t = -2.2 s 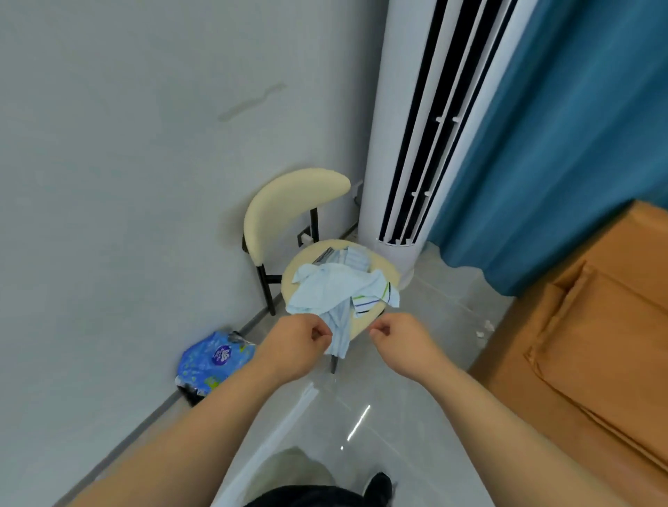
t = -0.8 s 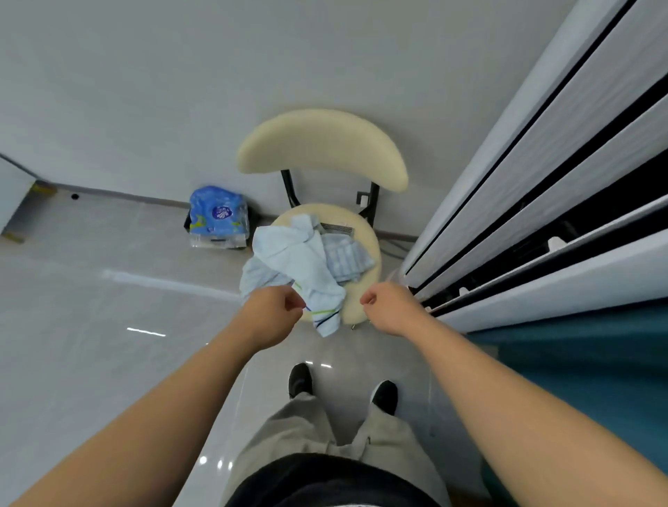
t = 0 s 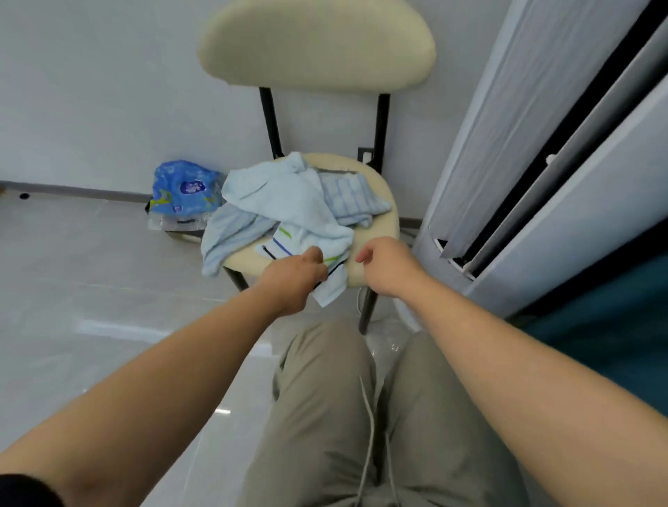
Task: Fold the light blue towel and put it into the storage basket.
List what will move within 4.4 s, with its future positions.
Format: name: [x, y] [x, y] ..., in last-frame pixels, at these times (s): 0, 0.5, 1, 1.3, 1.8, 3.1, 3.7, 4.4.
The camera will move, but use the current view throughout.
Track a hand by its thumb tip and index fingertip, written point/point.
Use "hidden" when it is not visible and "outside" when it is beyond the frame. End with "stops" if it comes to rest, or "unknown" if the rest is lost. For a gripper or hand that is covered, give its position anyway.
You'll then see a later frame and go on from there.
light blue towel with black, blue and green border stripes: [292, 209] [292, 209] [294, 212] [296, 208] [315, 199] [316, 153] [354, 114] [357, 160]
left hand: [295, 285]/[319, 277] [294, 286]/[315, 276] [311, 280]/[324, 266] [316, 259]/[321, 259] [342, 82]/[337, 81] outside [266, 23]/[266, 64] outside
right hand: [370, 264]/[360, 267] [381, 253]/[362, 251] [384, 255]/[370, 251] [387, 255]/[371, 250] [318, 148]/[335, 135] outside/[342, 1] outside [335, 39]/[342, 52]

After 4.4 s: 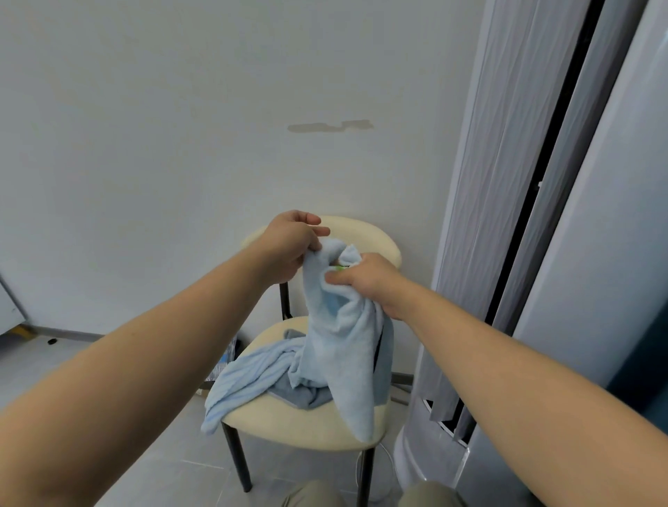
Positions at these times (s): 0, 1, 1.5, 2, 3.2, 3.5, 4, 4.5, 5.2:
light blue towel with black, blue and green border stripes: [344, 329] [308, 353] [293, 339] [317, 347] [325, 361] [319, 359] [329, 360] [331, 363] [321, 351]
left hand: [309, 249]/[318, 227] [292, 245]/[315, 254] [312, 246]/[322, 241] [289, 278]/[305, 264] [297, 271]/[304, 268] [318, 261]/[302, 278] [319, 263]/[320, 262] [338, 264]/[330, 272] [314, 231]/[315, 236]
right hand: [324, 273]/[329, 275] [336, 314]/[332, 309] [326, 322]/[320, 269] [335, 280]/[329, 285] [333, 304]/[332, 294] [333, 292]/[331, 288] [323, 280]/[323, 275] [326, 267]/[340, 269] [318, 298]/[319, 299]

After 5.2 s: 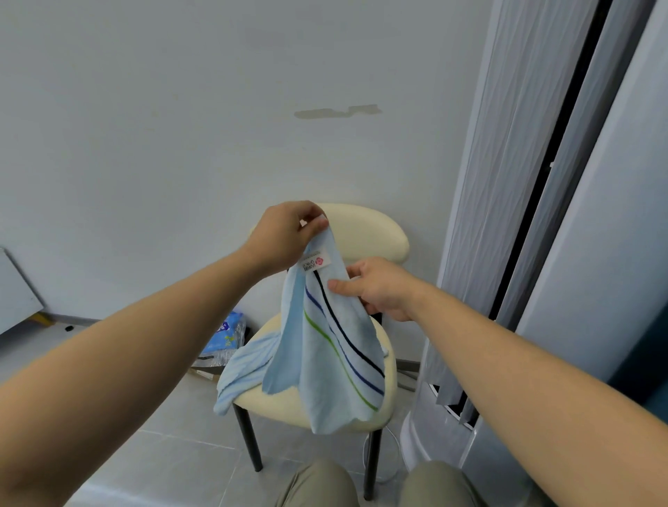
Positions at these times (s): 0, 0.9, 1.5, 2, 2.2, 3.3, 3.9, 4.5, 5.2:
light blue towel with black, blue and green border stripes: [329, 335] [319, 327] [315, 320] [307, 318] [309, 309] [333, 316] [319, 301] [323, 289] [311, 334]
left hand: [322, 215]/[323, 220] [283, 198]/[285, 205] [258, 195]/[261, 204] [236, 200]/[240, 210] [237, 206]/[240, 215] [243, 239]/[243, 245] [237, 228]/[242, 232] [244, 217]/[249, 223] [223, 310]/[230, 313]
right hand: [326, 282]/[327, 283] [334, 298]/[347, 303] [364, 312]/[376, 312] [401, 294]/[399, 300] [410, 277]/[409, 285] [431, 248]/[427, 257] [413, 237]/[402, 245] [397, 240]/[390, 230] [397, 317]/[384, 318]

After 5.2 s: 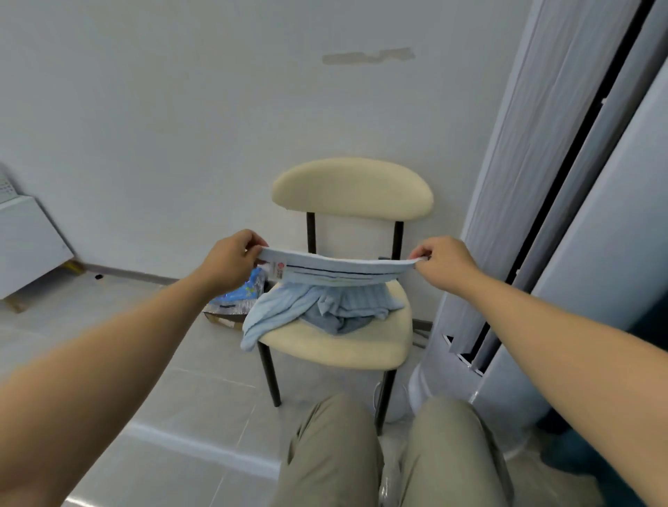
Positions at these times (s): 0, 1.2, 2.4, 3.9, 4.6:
light blue towel with black, blue and green border stripes: [338, 272] [332, 317] [337, 311] [356, 279] [355, 318]
left hand: [255, 246]/[262, 249] [260, 294]/[265, 302] [284, 278]/[287, 275] [288, 243]/[295, 233] [292, 289]/[285, 285]
right hand: [423, 260]/[409, 261] [399, 305]/[394, 302] [388, 286]/[386, 282] [428, 252]/[430, 252] [411, 277]/[413, 285]

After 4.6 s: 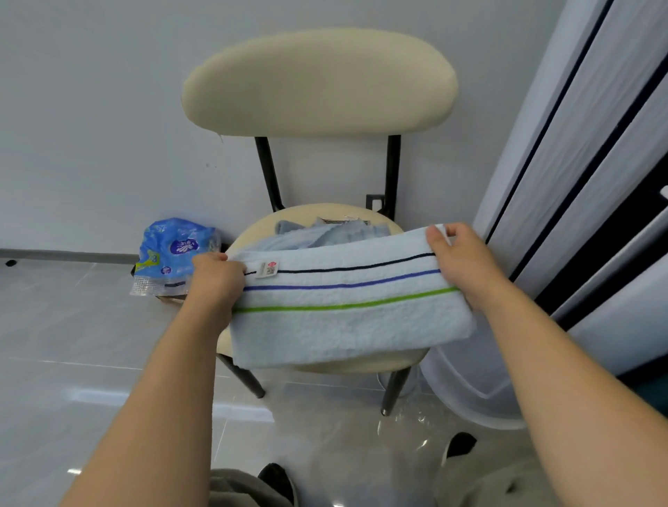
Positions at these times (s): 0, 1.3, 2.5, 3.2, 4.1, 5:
light blue towel with black, blue and green border stripes: [348, 298] [360, 283] [375, 288] [373, 279] [371, 286] [345, 271]
left hand: [240, 266]/[230, 258] [251, 273]/[272, 249] [391, 245]/[396, 191] [363, 272]/[388, 209] [320, 240]/[317, 241] [311, 280]/[294, 250]
right hand: [431, 222]/[433, 233] [454, 244]/[458, 257] [425, 255]/[401, 256] [377, 252]/[405, 249] [404, 254]/[412, 247] [387, 307]/[370, 291]

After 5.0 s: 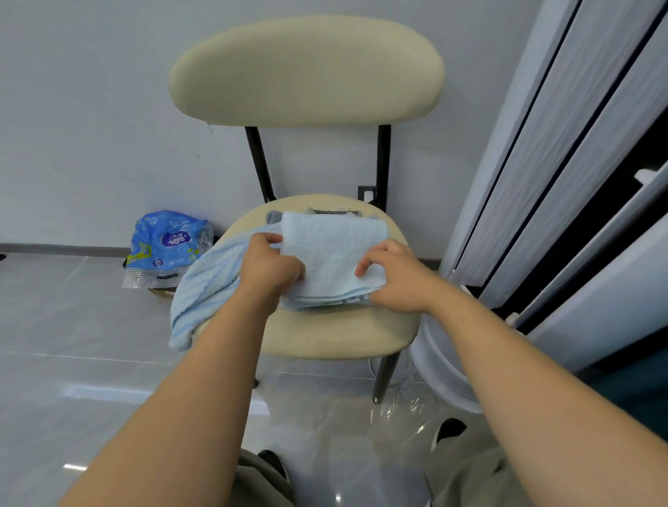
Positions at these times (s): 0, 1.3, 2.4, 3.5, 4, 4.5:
light blue towel with black, blue and green border stripes: [333, 258] [340, 273] outside outside outside outside
left hand: [299, 268]/[282, 238] [275, 223]/[272, 268] unknown
right hand: [375, 293]/[358, 279] [388, 207]/[379, 228] outside outside outside outside

